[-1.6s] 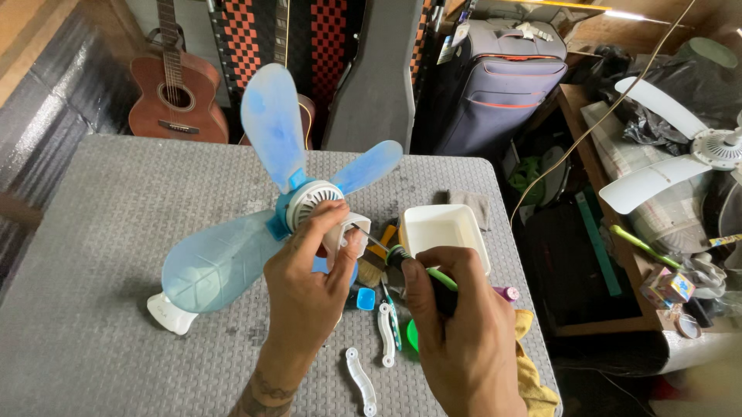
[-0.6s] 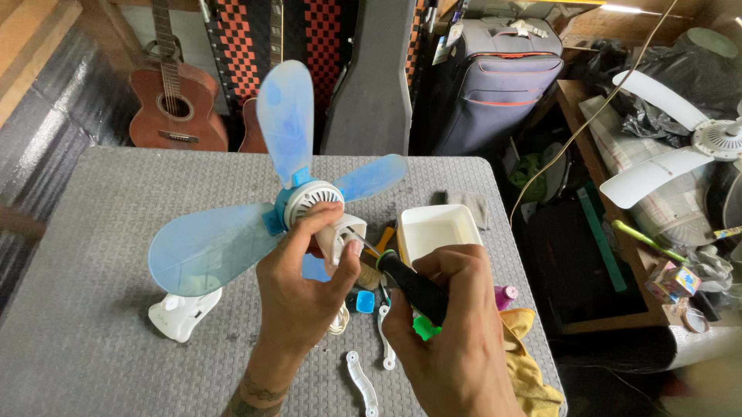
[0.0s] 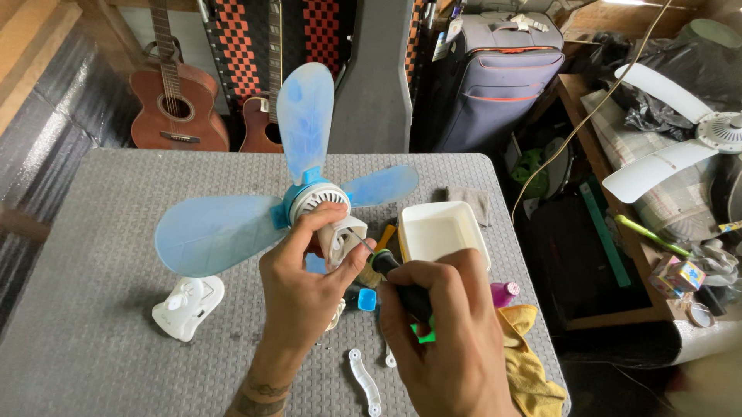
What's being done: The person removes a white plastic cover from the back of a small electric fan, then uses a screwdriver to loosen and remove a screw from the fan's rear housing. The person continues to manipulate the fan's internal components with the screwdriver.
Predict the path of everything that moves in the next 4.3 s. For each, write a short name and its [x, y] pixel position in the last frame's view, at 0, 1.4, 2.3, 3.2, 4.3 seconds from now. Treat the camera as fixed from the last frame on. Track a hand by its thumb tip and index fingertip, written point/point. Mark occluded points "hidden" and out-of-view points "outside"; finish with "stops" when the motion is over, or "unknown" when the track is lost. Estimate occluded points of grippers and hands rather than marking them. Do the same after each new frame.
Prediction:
green and black screwdriver: [397, 273] [394, 263] [400, 259] [391, 257] [391, 257]
left hand: [368, 246]/[344, 216] [368, 237]/[348, 210] [376, 236]/[351, 205] [363, 236]/[336, 206] [358, 237]/[333, 206]
right hand: [383, 296]/[405, 271] [384, 274]/[412, 260] [386, 273]/[397, 251] [372, 260]/[390, 254] [377, 253]/[391, 247]

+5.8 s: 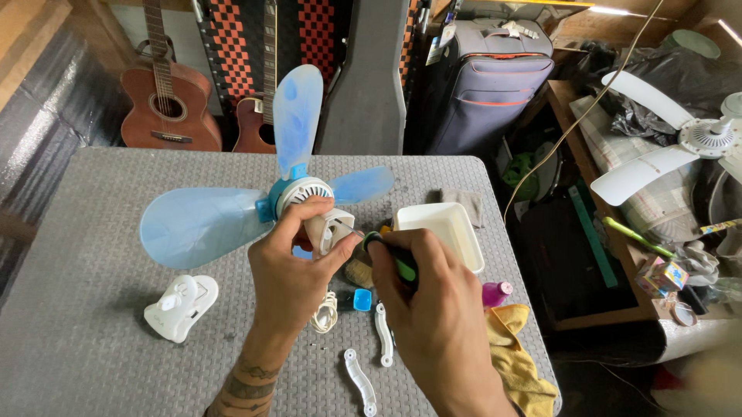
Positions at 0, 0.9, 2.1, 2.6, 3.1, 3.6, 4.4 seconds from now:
small fan with blue blades: [303, 202] [309, 225] [302, 247] [301, 256] [317, 264] [316, 262] [310, 235]
green and black screwdriver: [388, 251] [399, 262] [394, 264] [394, 235] [380, 251] [395, 252] [387, 251]
left hand: [355, 236]/[330, 207] [340, 243]/[322, 218] [320, 260]/[307, 204] [315, 262]/[309, 210] [328, 272]/[324, 220] [340, 287]/[324, 222] [339, 293]/[335, 223]
right hand: [374, 254]/[392, 245] [395, 258]/[404, 254] [401, 260]/[409, 252] [402, 254]/[403, 222] [363, 265]/[353, 246] [382, 273]/[367, 246] [379, 276]/[370, 245]

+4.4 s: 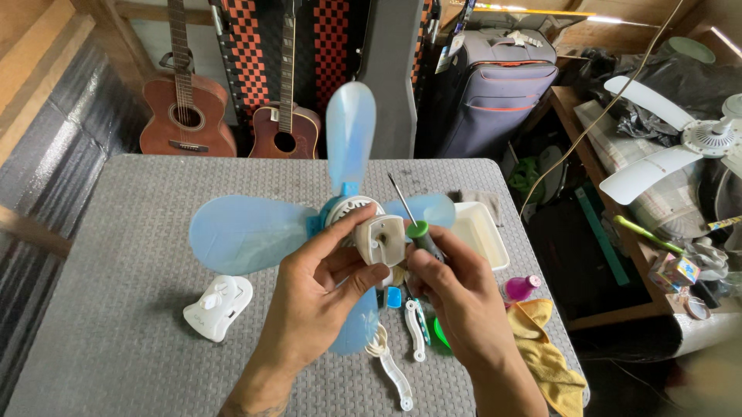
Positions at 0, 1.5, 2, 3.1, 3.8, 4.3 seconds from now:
small fan with blue blades: [351, 222] [332, 210] [337, 210] [345, 216] [350, 215] [351, 215]
green and black screwdriver: [421, 236] [418, 268] [421, 259] [425, 251] [432, 243] [432, 247]
left hand: [384, 272]/[374, 210] [372, 257]/[363, 209] [376, 260]/[369, 211] [385, 261]/[376, 212] stops
right hand: [417, 258]/[403, 233] [403, 274]/[417, 251] [404, 259]/[414, 246] [415, 260]/[455, 238] [442, 236]/[471, 207] [424, 255]/[466, 202]

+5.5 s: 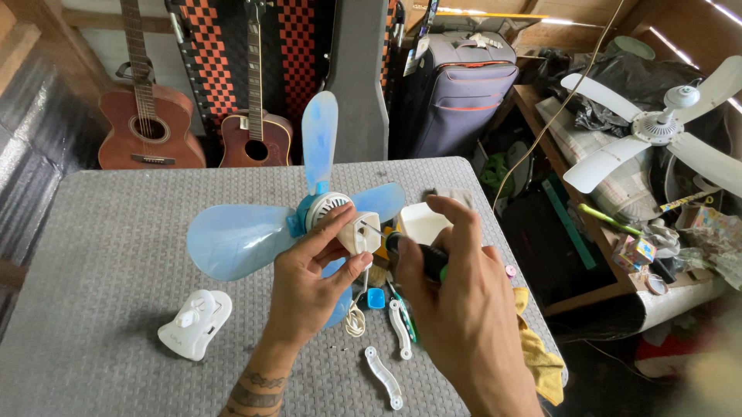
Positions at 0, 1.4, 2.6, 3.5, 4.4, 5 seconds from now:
small fan with blue blades: [328, 215] [322, 214] [349, 223] [324, 215] [344, 220] [353, 213]
green and black screwdriver: [408, 248] [406, 250] [397, 257] [421, 239] [400, 242] [400, 254]
left hand: [367, 258]/[353, 210] [360, 255]/[343, 206] [383, 275]/[375, 220] [359, 257]/[343, 204] [382, 274]/[370, 217] [387, 272]/[372, 210]
right hand: [404, 244]/[436, 198] [414, 266]/[419, 234] [387, 251]/[391, 235] [412, 253]/[421, 238] [381, 243]/[389, 232] [382, 243]/[398, 230]

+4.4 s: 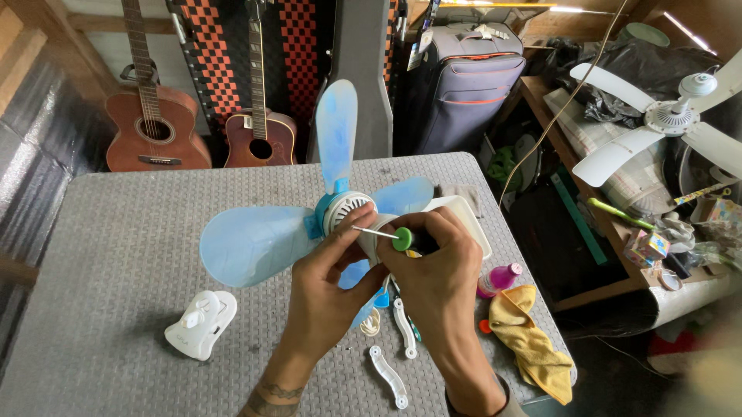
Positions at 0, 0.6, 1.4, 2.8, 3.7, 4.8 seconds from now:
small fan with blue blades: [348, 217] [356, 209] [370, 201] [381, 200] stops
green and black screwdriver: [405, 239] [404, 250] [423, 264] [431, 248] [432, 248] [478, 212]
left hand: [387, 270]/[374, 213] [393, 269]/[375, 206] [408, 269]/[391, 204] [416, 259]/[405, 189] [416, 261]/[410, 188] [424, 259]/[412, 190]
right hand: [386, 239]/[394, 228] [387, 240]/[402, 226] [408, 239]/[418, 228] [413, 223]/[428, 204] [420, 221]/[432, 204] [429, 210]/[433, 198]

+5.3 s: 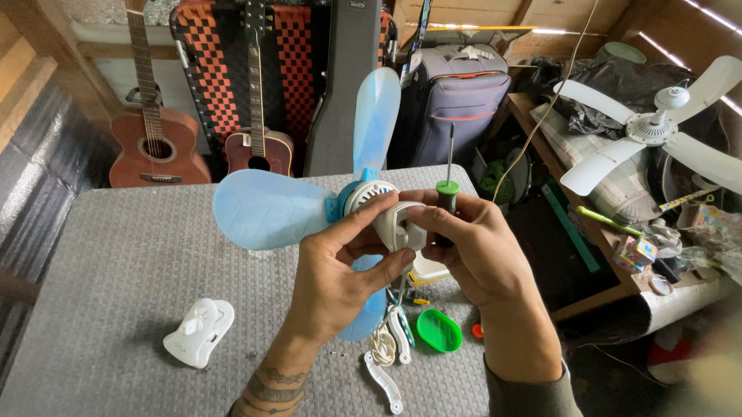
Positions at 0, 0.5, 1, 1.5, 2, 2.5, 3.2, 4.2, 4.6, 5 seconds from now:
small fan with blue blades: [369, 204] [368, 205] [368, 207] [371, 209] [372, 209] [379, 206] [381, 209] [373, 233] [352, 229] [346, 226]
green and black screwdriver: [448, 191] [446, 203] [442, 207] [446, 211] [449, 205] [458, 212] [454, 206] [447, 220] [455, 252] [437, 257]
left hand: [411, 259]/[397, 196] [408, 261]/[395, 199] [407, 265]/[398, 206] [410, 268]/[400, 204] [412, 266]/[401, 202] [419, 273]/[411, 205] [422, 270]/[413, 203] [383, 261]/[376, 209] [369, 265]/[363, 212] [366, 265]/[360, 213]
right hand: [422, 209]/[408, 200] [417, 216]/[406, 204] [416, 223]/[406, 209] [418, 221]/[407, 210] [423, 222]/[411, 208] [430, 227]/[417, 212] [428, 221]/[421, 209] [451, 228]/[428, 212] [450, 268]/[454, 239] [430, 268]/[434, 241]

